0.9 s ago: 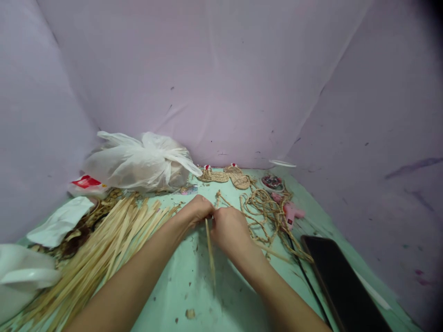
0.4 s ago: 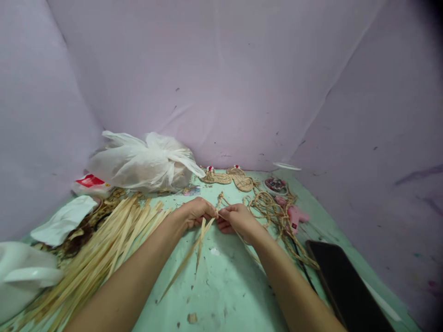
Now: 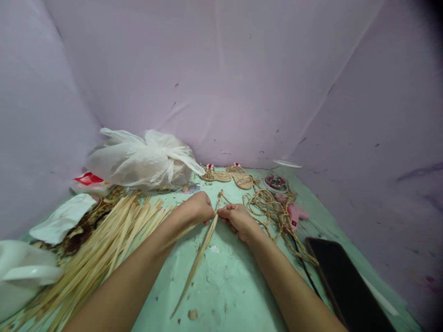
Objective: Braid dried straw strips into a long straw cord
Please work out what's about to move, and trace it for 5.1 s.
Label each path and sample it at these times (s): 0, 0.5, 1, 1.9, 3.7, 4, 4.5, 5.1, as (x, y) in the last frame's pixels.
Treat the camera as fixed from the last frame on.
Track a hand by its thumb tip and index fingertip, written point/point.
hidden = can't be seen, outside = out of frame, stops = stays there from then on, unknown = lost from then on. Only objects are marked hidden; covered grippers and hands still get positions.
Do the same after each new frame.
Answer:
straw braid with loose strands: (215, 218) (218, 217) (217, 216) (219, 217) (224, 219) (219, 216) (222, 219) (213, 225)
left hand: (213, 218)/(209, 222) (216, 203)/(213, 209) (219, 221)/(216, 221) (218, 220)/(214, 220) (220, 217)/(216, 224) (220, 217)/(218, 221) (216, 222)/(216, 221) (215, 219)/(210, 218)
right hand: (219, 214)/(221, 217) (221, 218)/(221, 218) (219, 214)/(221, 219) (224, 217)/(222, 220) (221, 219)/(220, 219) (218, 220)/(216, 221) (228, 224)/(222, 225) (220, 229)/(219, 230)

